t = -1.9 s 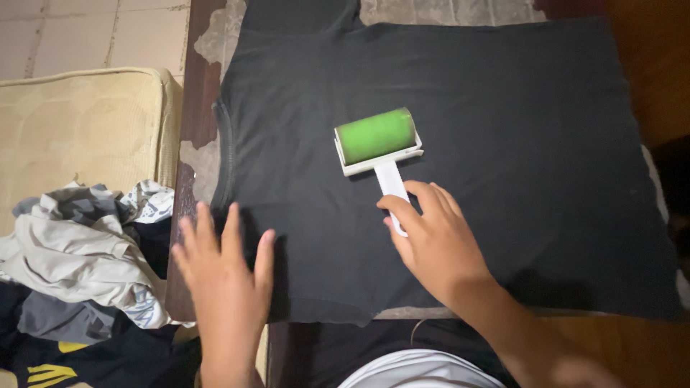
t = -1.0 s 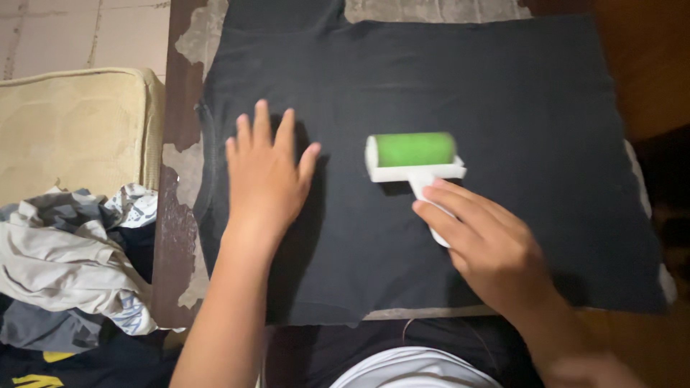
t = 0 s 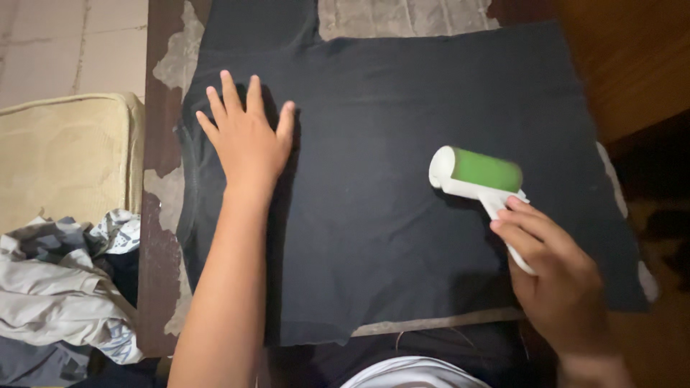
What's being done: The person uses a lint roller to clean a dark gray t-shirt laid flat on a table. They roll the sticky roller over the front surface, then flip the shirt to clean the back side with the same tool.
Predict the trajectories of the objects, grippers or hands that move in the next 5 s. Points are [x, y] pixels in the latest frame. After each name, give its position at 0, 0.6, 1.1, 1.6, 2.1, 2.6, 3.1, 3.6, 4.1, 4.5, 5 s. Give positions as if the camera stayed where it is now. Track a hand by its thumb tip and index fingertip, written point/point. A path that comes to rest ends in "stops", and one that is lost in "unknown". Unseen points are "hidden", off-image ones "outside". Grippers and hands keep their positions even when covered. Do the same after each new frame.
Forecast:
green and white lint roller: [481, 183] [522, 185] [525, 107] [534, 171] [524, 92] [541, 142] [538, 120] [547, 117] [558, 157] [563, 154] [571, 154]
left hand: [290, 106]/[251, 76] [262, 100]/[223, 71] [399, 187]/[379, 135] stops
right hand: [498, 240]/[499, 222] [541, 246]/[528, 229] [541, 162]/[529, 139] [551, 208]/[584, 209] [540, 101]/[574, 104] [564, 166]/[606, 164] [563, 126]/[605, 120] [572, 127]/[614, 129] [592, 181]/[638, 176] [594, 187]/[642, 181] [630, 170]/[676, 161]

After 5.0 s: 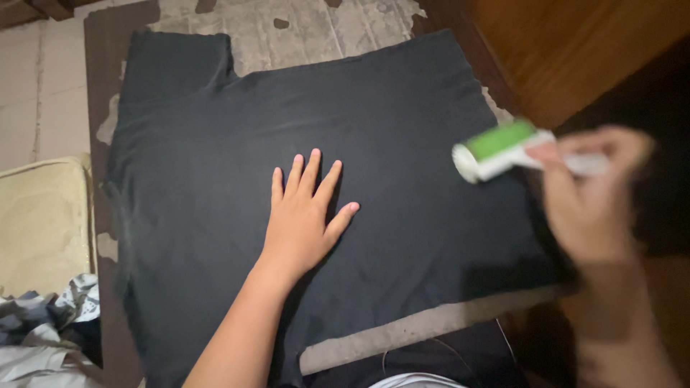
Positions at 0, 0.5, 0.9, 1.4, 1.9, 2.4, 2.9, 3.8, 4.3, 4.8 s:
green and white lint roller: [503, 152] [487, 155] [432, 115] [540, 188] [400, 105] [533, 206] [398, 109] [426, 149] [426, 159] [414, 153]
left hand: [354, 206]/[335, 162] [354, 207]/[336, 161] [354, 206]/[334, 162] [355, 204]/[335, 159] [348, 194]/[338, 164] [347, 193]/[341, 165] [341, 178]/[332, 152] [336, 180]/[327, 154] [337, 184]/[329, 157] [336, 182]/[324, 154]
right hand: [554, 160]/[589, 147] [555, 157]/[582, 149] [489, 109]/[507, 91] [620, 195]/[612, 186] [438, 95]/[459, 79] [610, 213]/[594, 211] [431, 100]/[457, 81] [471, 152]/[497, 127] [468, 162]/[493, 136] [458, 167]/[474, 144]

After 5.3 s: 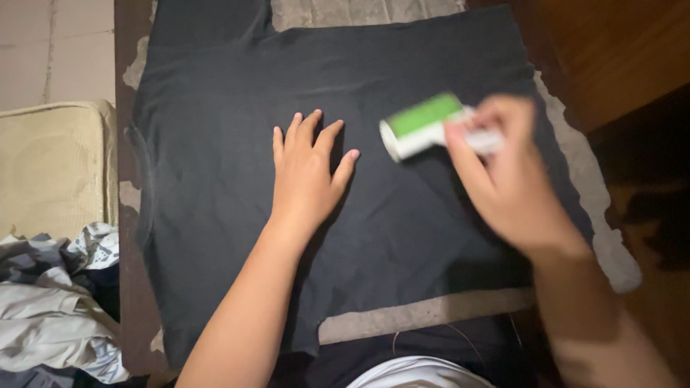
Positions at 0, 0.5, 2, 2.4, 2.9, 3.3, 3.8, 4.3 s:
green and white lint roller: [428, 127] [450, 166] [420, 145] [419, 175] [431, 115] [410, 136] [375, 176] [399, 141]
left hand: [354, 154]/[336, 122] [352, 148]/[334, 118] [425, 214]/[418, 158] [436, 230]/[441, 181] [438, 143]/[425, 133] [402, 151]/[386, 144] [356, 207]/[344, 202] [389, 168]/[374, 157]
right hand: [456, 141]/[481, 119] [472, 203]/[499, 180] [419, 192]/[434, 147] [431, 206]/[463, 174] [458, 188]/[467, 161] [490, 199]/[510, 157] [502, 198]/[525, 158] [513, 189]/[535, 149]

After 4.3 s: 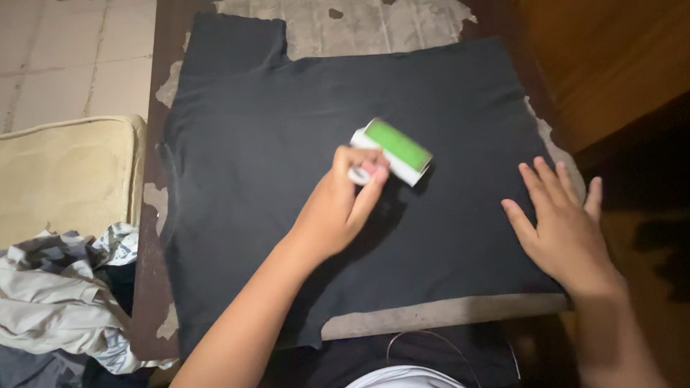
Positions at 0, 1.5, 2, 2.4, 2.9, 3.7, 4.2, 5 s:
green and white lint roller: [391, 152] [304, 229] [354, 135] [296, 234] [328, 164] [286, 263] [331, 140] [283, 246]
left hand: [382, 176]/[368, 167] [286, 273]/[273, 269] [350, 152]/[334, 146] [284, 276]/[269, 270] [325, 191]/[311, 178] [280, 307]/[259, 308] [329, 144]/[313, 141] [285, 276]/[263, 268]
right hand: [506, 204]/[528, 166] [434, 239]/[440, 211] [436, 239]/[441, 213] [433, 242]/[435, 211] [418, 239]/[419, 213] stops

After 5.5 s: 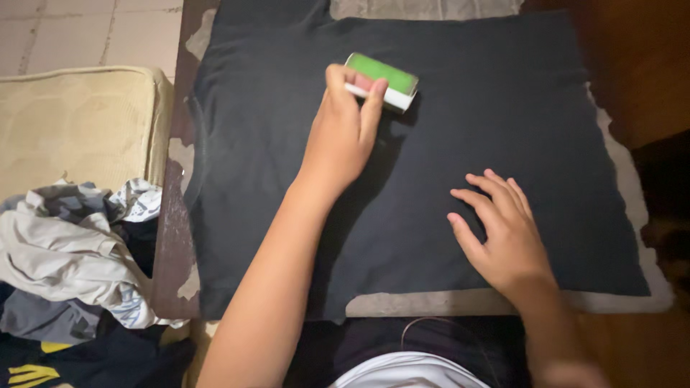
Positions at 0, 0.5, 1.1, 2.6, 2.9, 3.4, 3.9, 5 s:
green and white lint roller: [379, 83] [310, 221] [368, 87] [345, 86] [319, 180] [309, 207] [339, 99] [321, 117]
left hand: [383, 84]/[360, 80] [306, 264]/[285, 259] [373, 95]/[351, 93] [350, 98]/[331, 95] [319, 221]/[308, 210] [311, 249]/[297, 246] [348, 86]/[320, 88] [330, 136]/[312, 129]

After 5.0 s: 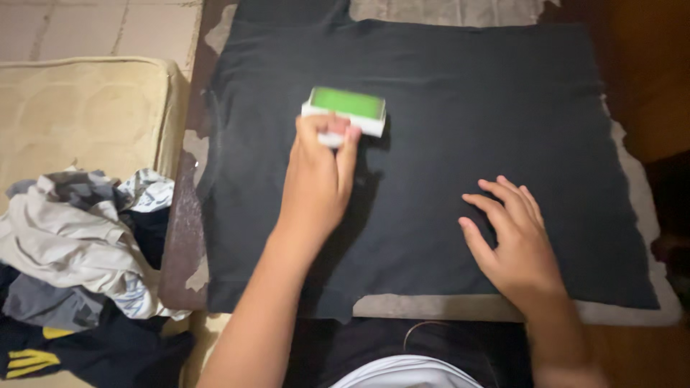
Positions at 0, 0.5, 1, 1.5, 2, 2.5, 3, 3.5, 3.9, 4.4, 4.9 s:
green and white lint roller: [344, 113] [335, 129] [302, 229] [336, 92] [314, 226] [316, 129] [286, 180] [273, 219] [271, 106] [257, 243] [255, 140]
left hand: [353, 133]/[333, 125] [341, 147]/[321, 141] [309, 271]/[284, 269] [339, 104]/[318, 100] [330, 263]/[308, 250] [330, 155]/[310, 145] [277, 209]/[271, 197] [279, 269]/[261, 264] [270, 125]/[253, 126] [263, 287]/[239, 290] [261, 168]/[242, 164]
right hand: [464, 222]/[469, 197] [465, 222]/[468, 197] [464, 216]/[469, 192] [465, 222]/[470, 197] [468, 230]/[469, 206] [434, 247]/[431, 224] [433, 251]/[428, 222] [432, 244]/[430, 221] [430, 245]/[428, 223] [432, 240]/[430, 217] [433, 239]/[431, 217]

